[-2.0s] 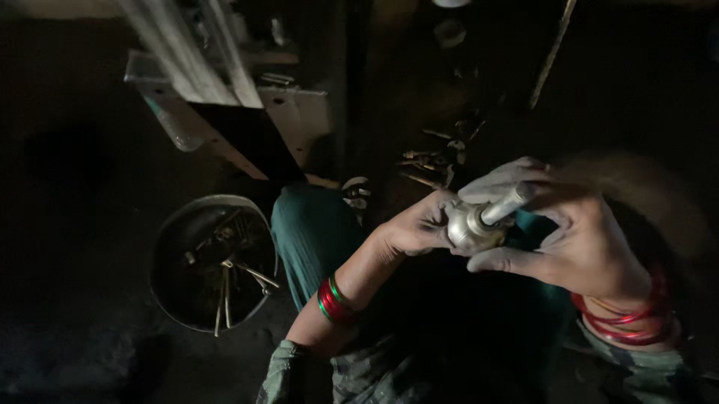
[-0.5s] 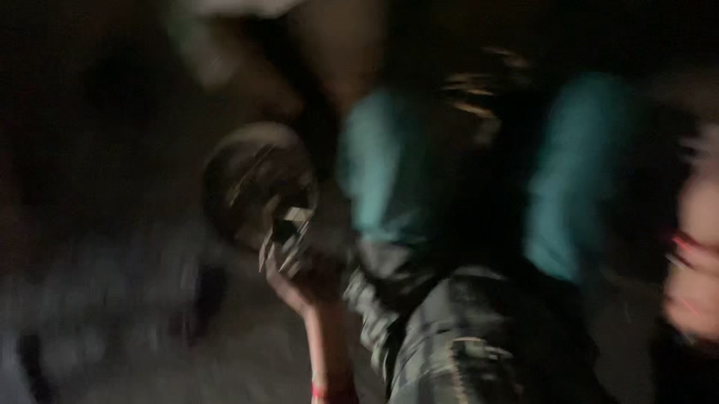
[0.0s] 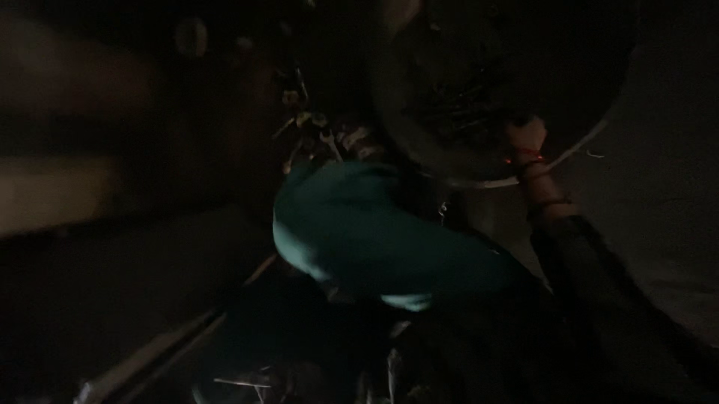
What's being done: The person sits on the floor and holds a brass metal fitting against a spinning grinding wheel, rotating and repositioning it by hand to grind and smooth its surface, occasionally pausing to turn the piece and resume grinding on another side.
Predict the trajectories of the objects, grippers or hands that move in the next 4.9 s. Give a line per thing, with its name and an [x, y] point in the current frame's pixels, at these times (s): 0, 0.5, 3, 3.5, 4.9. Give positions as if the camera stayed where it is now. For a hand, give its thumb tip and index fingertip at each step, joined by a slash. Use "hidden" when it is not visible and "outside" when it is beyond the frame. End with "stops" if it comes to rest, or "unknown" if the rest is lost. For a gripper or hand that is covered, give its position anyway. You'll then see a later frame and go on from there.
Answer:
brass metal fitting: hidden hidden hidden [311, 360] [136, 236]
left hand: [304, 331]/[318, 317] [302, 280]/[312, 281] unknown
right hand: [493, 95]/[514, 91] [393, 32]/[401, 15] outside [320, 339]/[306, 337] [147, 209]/[166, 201]

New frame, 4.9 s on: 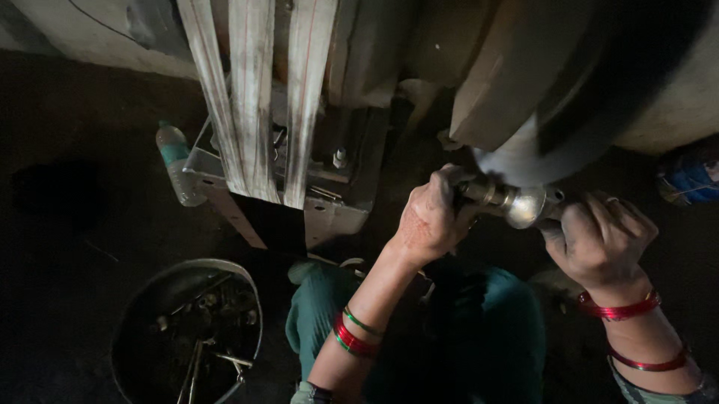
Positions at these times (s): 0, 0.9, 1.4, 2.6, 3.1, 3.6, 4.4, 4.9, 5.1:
brass metal fitting: [517, 204] [494, 193] [511, 207] [489, 185] [486, 183] [482, 181] [463, 172] [460, 188] [457, 187]
left hand: [479, 202]/[463, 171] [478, 197]/[447, 148] [477, 215]/[456, 181] [480, 203]/[446, 157] [478, 191]/[442, 153] [471, 193]/[432, 147] [458, 172]/[420, 142] [450, 177]/[416, 151] [448, 189]/[412, 158]
right hand: [544, 206]/[573, 224] [517, 212]/[515, 189] [538, 217]/[575, 233] [525, 191]/[535, 216] [525, 187]/[530, 211] [525, 193]/[538, 219] [503, 172]/[502, 190] [470, 218]/[483, 195] [473, 211]/[495, 199]

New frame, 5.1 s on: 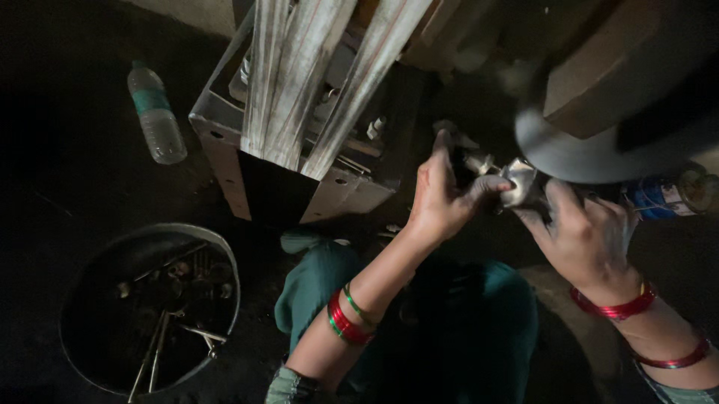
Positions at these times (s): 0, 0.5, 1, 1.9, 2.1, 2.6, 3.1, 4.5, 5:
brass metal fitting: [511, 180] [520, 182] [536, 197] [545, 186] [552, 190] [544, 185] [549, 192] [555, 201] [564, 228]
left hand: [510, 181]/[474, 145] [508, 190]/[466, 130] [506, 205]/[486, 172] [512, 196]/[512, 167] [506, 199]/[510, 186] [519, 197]/[530, 174] [526, 207]/[536, 191] [519, 231]/[527, 223] [516, 238]/[512, 233]
right hand: [518, 205]/[541, 196] [525, 199]/[541, 197] [531, 221]/[574, 195] [535, 201]/[547, 183] [542, 207]/[551, 189] [538, 194]/[545, 174] [534, 206]/[542, 182] [539, 212]/[561, 181] [548, 233]/[583, 198]

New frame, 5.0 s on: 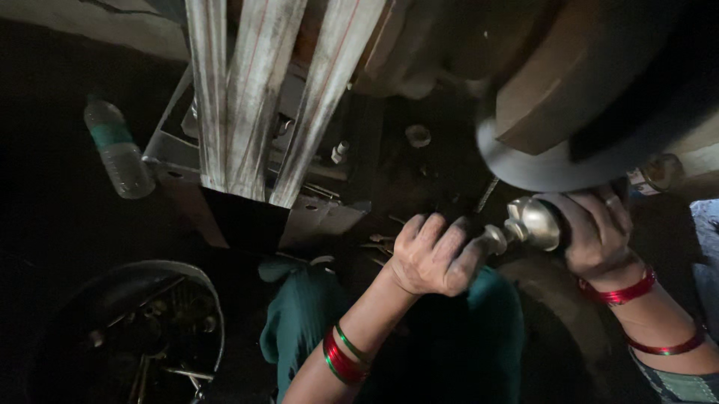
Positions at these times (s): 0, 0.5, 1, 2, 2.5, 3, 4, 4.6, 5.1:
brass metal fitting: [528, 227] [532, 205] [537, 208] [511, 197] [520, 205] [519, 218] [518, 204] [520, 207] [515, 200]
left hand: [482, 242]/[478, 237] [470, 207]/[475, 184] [481, 210]/[496, 182] [476, 198]/[466, 157] [479, 203]/[472, 171] [478, 213]/[465, 194] [480, 205]/[473, 165] [471, 204]/[469, 170] [470, 197]/[463, 167]
right hand: [515, 233]/[544, 195] [523, 239]/[543, 203] [517, 222]/[559, 206] [498, 206]/[538, 204] [509, 219]/[546, 203] [513, 231]/[552, 215] [520, 233]/[521, 213] [509, 238]/[521, 211] [504, 231]/[507, 199]

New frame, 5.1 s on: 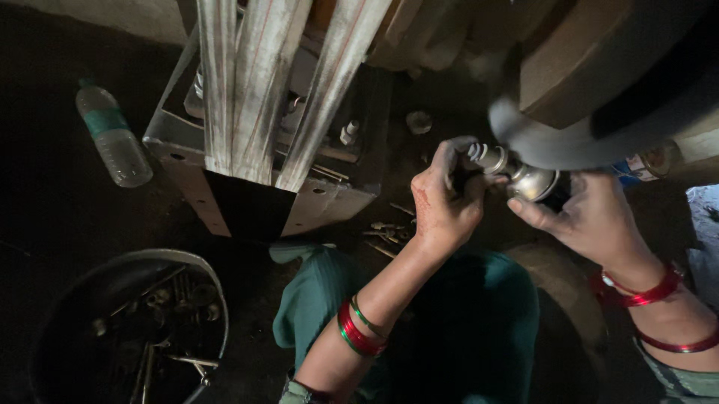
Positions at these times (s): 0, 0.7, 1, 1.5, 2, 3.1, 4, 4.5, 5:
brass metal fitting: [525, 176] [516, 169] [524, 181] [525, 177] [517, 168] [521, 172] [513, 172] [551, 196] [535, 269]
left hand: [479, 174]/[474, 143] [485, 171]/[474, 134] [491, 179]/[478, 143] [492, 176]/[479, 138] [491, 166]/[474, 131] [491, 167]/[475, 136] [482, 168]/[464, 140] [505, 197]/[476, 157] [553, 316]/[525, 251]
right hand: [513, 207]/[516, 176] [531, 197]/[517, 195] [510, 219]/[517, 183] [514, 206]/[515, 190] [519, 190]/[512, 187] [542, 189]/[530, 193] [536, 184]/[526, 184] [538, 226]/[571, 196] [516, 314]/[528, 290]

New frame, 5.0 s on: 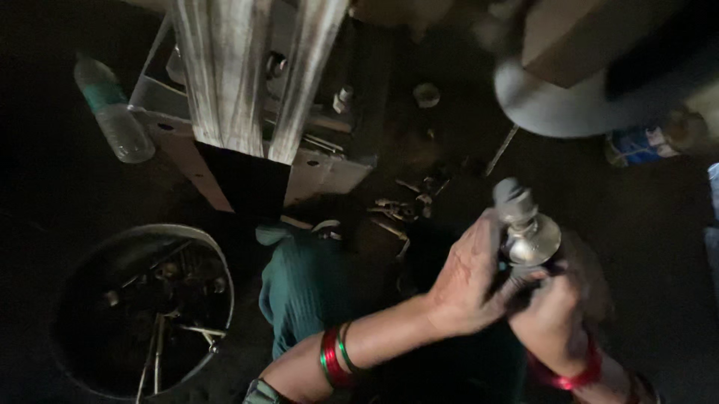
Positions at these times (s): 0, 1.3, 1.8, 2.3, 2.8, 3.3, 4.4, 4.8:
brass metal fitting: [528, 232] [533, 202] [535, 184] [545, 161] [544, 155] [567, 152] [560, 164] [566, 158]
left hand: [541, 277]/[515, 211] [522, 220]/[490, 182] [487, 192]/[491, 148] [502, 188]/[503, 131] [515, 173]/[513, 116] [545, 169]/[555, 112] [523, 183]/[520, 126] [529, 177]/[533, 93]
right hand: [509, 280]/[522, 256] [571, 229]/[592, 197] [594, 202]/[641, 172] [598, 180]/[639, 159] [585, 178]/[623, 164] [589, 179]/[631, 172] [610, 193]/[647, 182] [600, 200]/[646, 193]

